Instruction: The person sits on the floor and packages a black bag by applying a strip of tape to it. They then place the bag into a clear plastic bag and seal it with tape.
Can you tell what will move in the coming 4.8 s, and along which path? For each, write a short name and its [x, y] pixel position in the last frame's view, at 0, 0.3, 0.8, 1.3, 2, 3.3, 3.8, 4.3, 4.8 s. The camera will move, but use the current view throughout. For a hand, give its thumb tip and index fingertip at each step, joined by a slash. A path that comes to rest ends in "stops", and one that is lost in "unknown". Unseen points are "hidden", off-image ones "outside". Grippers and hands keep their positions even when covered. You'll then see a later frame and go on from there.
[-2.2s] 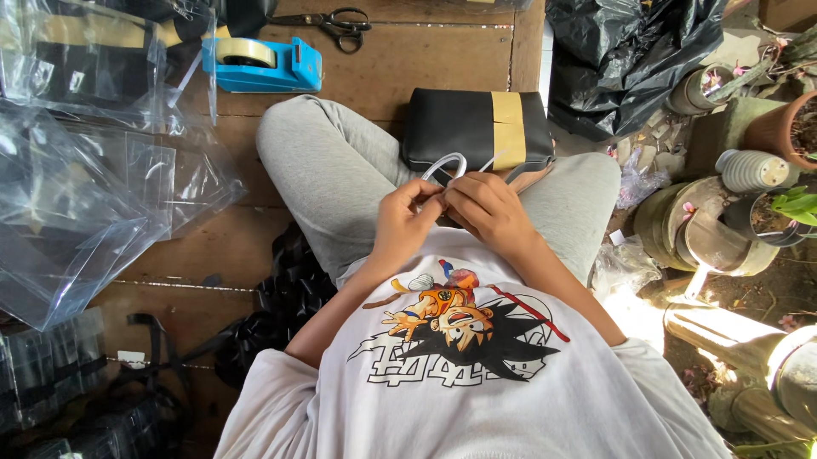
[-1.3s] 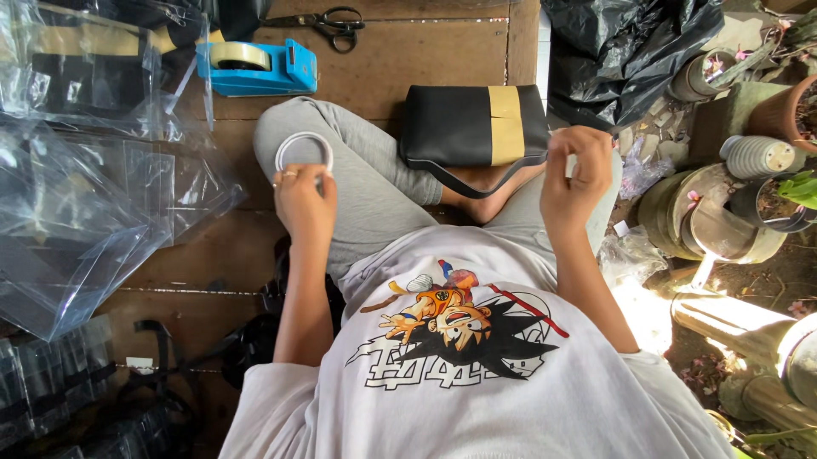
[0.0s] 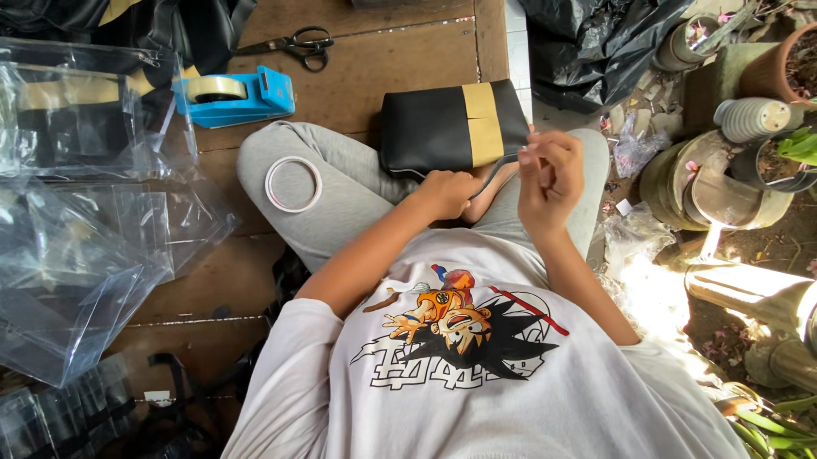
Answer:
black pouch bag with tan paper band: [454, 128] [464, 121] [411, 101] [393, 101] [401, 103] [397, 103] [375, 96] [351, 94] [341, 94]
thin white tape strip: [531, 135] [530, 136] [475, 163] [454, 167] [457, 165] [450, 160] [431, 162] [420, 163] [410, 161]
left hand: [467, 205]/[475, 188] [486, 174]/[501, 154] [447, 164]/[443, 117] [450, 179]/[457, 151] [460, 183]/[466, 153] [452, 192]/[451, 137] [439, 192]/[423, 131] [429, 189]/[399, 124] [413, 182]/[378, 116]
right hand: [530, 149]/[528, 153] [529, 143]/[535, 141] [470, 170]/[484, 161] [456, 175]/[475, 134] [460, 166]/[478, 138] [453, 160]/[469, 150] [435, 169]/[448, 158] [430, 173]/[446, 164] [425, 177]/[448, 156]

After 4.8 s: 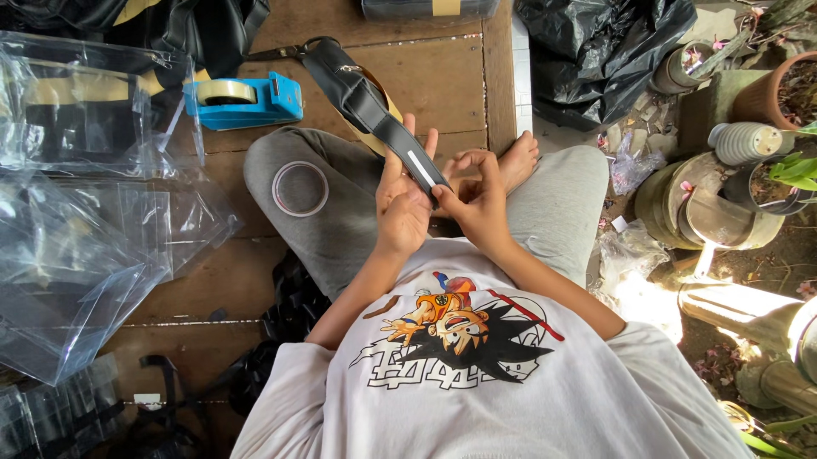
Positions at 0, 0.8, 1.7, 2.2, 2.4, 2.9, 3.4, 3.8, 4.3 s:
black pouch bag with tan paper band: [357, 102] [382, 111] [399, 150] [397, 145] [402, 145] [384, 125] [368, 117] [358, 123] [315, 130]
thin white tape strip: [421, 170] [419, 170] [409, 191] [417, 201] [407, 200] [411, 217] [422, 226] [434, 236] [433, 237]
left hand: [425, 190]/[393, 124] [429, 194]/[397, 121] [394, 151]/[392, 171] [405, 161]/[400, 179] [387, 156]/[383, 184] [390, 174]/[388, 201] [406, 199]/[401, 221] [399, 273]/[429, 243] [450, 323]/[444, 252]
right hand: [434, 186]/[458, 167] [433, 201]/[432, 192] [426, 213]/[438, 223] [437, 220]/[450, 228] [425, 219]/[438, 228] [426, 226]/[432, 223] [448, 228]/[456, 205] [441, 235]/[442, 240] [462, 255]/[456, 256]

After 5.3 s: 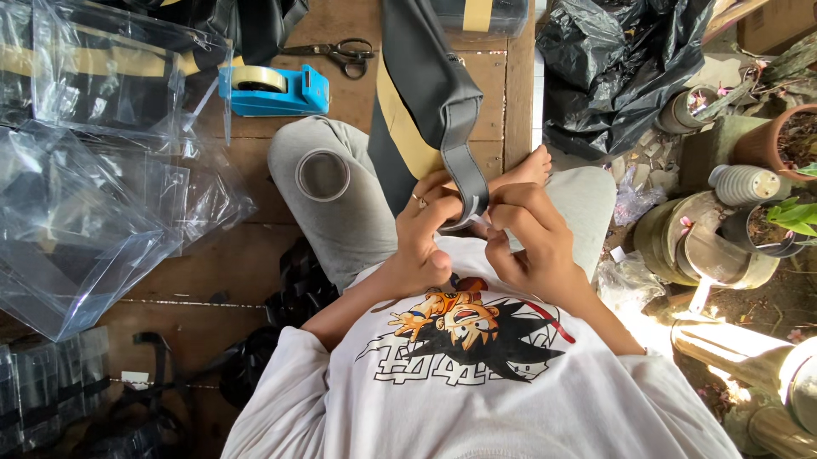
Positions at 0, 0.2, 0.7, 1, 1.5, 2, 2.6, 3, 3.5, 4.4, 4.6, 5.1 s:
black pouch bag with tan paper band: [421, 105] [414, 103] [401, 135] [482, 181] [492, 178] [488, 178] [472, 201] [475, 197] [475, 195] [695, 285] [712, 299] [720, 325]
clear plastic packaging box: [82, 235] [82, 235] [82, 235] [82, 235] [82, 235] [82, 235] [82, 235] [62, 226] [50, 226] [412, 62] [462, 69] [535, 142]
thin white tape strip: [462, 219] [461, 211] [410, 190] [469, 235] [477, 230] [473, 229] [484, 201] [495, 193] [495, 192] hidden hidden hidden
left hand: [446, 269]/[474, 213] [429, 264]/[462, 205] [350, 201]/[413, 171] [428, 205]/[504, 197] [436, 206]/[509, 198] [425, 208]/[505, 206] [218, 160]/[252, 165] [95, 244]/[130, 247] [97, 248]/[121, 250] [378, 149]/[379, 117] [418, 172]/[409, 133] [425, 193]/[398, 142]
right hand: [502, 223]/[492, 229] [508, 224]/[505, 226] [700, 200]/[763, 159] [514, 204]/[519, 196] [486, 199]/[513, 185] [484, 202]/[500, 195] [514, 173]/[520, 164] [527, 172]/[528, 157] [533, 184]/[524, 160] [713, 161]/[661, 115] [713, 165]/[670, 108] [734, 195]/[675, 137]

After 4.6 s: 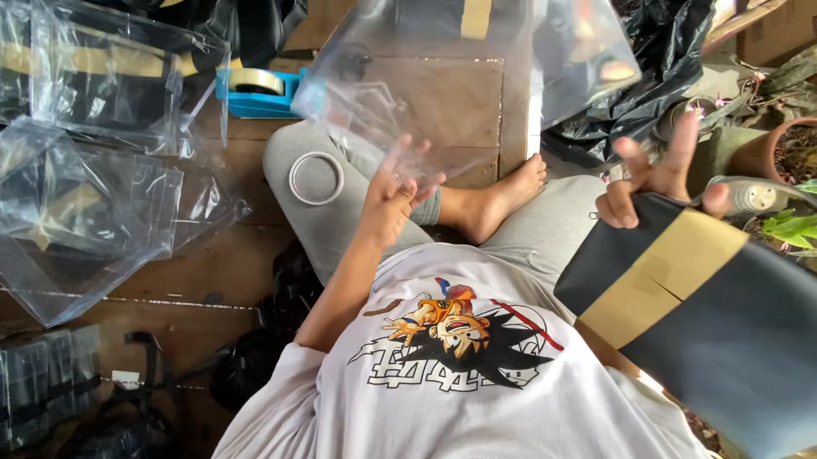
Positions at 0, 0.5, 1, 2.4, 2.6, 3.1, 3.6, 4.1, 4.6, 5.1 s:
black pouch bag with tan paper band: [702, 312] [710, 339] [692, 336] [664, 317] [673, 311] [732, 316] [561, 180] [474, 127] [449, 124] [457, 138]
clear plastic packaging box: [460, 77] [542, 150] [528, 206] [467, 129] [488, 135] [477, 85] [465, 60] [467, 63] [460, 65] [453, 74]
thin white tape strip: hidden hidden [811, 257] [752, 214] [779, 219] [676, 197] [618, 184] [520, 106] [478, 65] hidden
left hand: [414, 178]/[406, 139] [420, 199]/[395, 148] [426, 227]/[455, 209] [452, 249]/[467, 170] [470, 247]/[466, 238] [490, 64]/[499, 56] [485, 28]/[486, 28] [476, 13]/[480, 52] [422, 24]/[441, 46] [419, 57]/[430, 68]
right hand: [706, 179]/[665, 122] [726, 210]/[669, 151] [683, 223]/[608, 166] [624, 183]/[581, 165] [640, 188]/[581, 144] [789, 184]/[720, 205] [660, 151]/[644, 156] [555, 101]/[544, 100] [515, 76]/[517, 92] [511, 78]/[516, 104]

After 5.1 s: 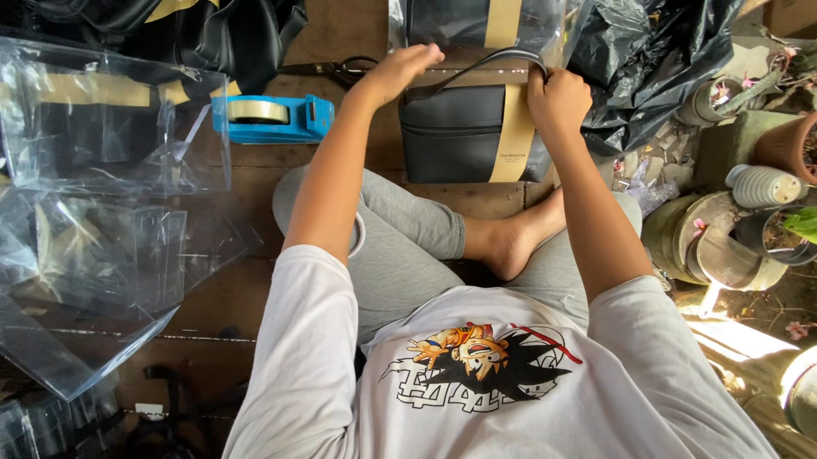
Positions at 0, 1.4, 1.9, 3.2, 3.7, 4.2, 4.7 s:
black pouch bag with tan paper band: [472, 133] [464, 154] [461, 156] [486, 150] stops
left hand: [434, 51]/[444, 58] [413, 93]/[436, 93] [408, 100]/[418, 101] [421, 111]/[435, 112] [431, 113]/[441, 121] [431, 119]/[442, 123] [414, 117]/[396, 142]
right hand: [535, 65]/[539, 93] [517, 90]/[508, 93] [510, 95]/[504, 97] [533, 87]/[519, 79] [524, 93]/[519, 95] [524, 99]/[518, 90] [522, 112]/[544, 120]

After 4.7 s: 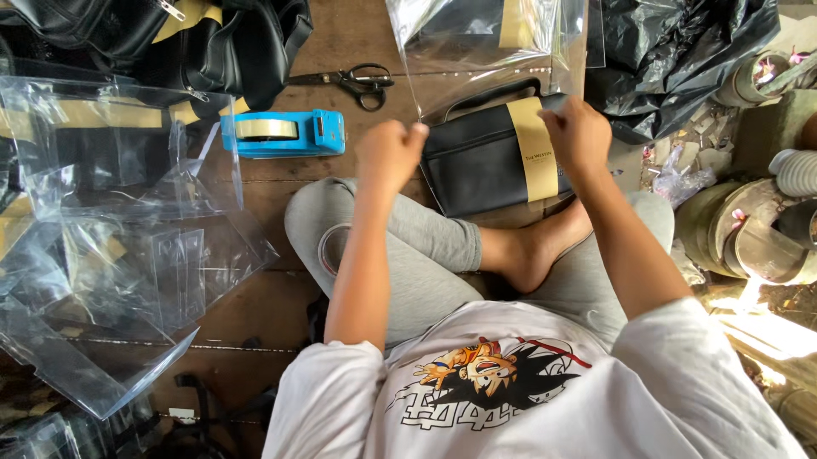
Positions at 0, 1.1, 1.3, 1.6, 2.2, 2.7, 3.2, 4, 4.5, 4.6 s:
black pouch bag with tan paper band: [498, 156] [514, 150] [504, 150] [505, 140] [524, 136] [535, 122] [522, 127] [508, 130] stops
clear plastic packaging box: [492, 96] [477, 108] [466, 101] [454, 111] [482, 120] [523, 102] [510, 105] [487, 122] [476, 118] [475, 117]
left hand: [424, 129]/[407, 154] [432, 160]/[430, 163] [442, 171]/[426, 178] [474, 198]/[445, 183] [411, 197]/[430, 175] [414, 95]/[443, 87] [405, 100]/[454, 83] [429, 113]/[441, 87] [413, 113]/[444, 123] [411, 115]/[445, 128]
right hand: [540, 113]/[564, 122] [599, 70]/[596, 60] [540, 82]/[540, 70] [525, 71]/[513, 60] [486, 112]/[487, 92] [475, 74]/[467, 92] [460, 149]/[464, 152] [450, 169]/[449, 93] [444, 168]/[448, 89] [442, 168]/[448, 90]

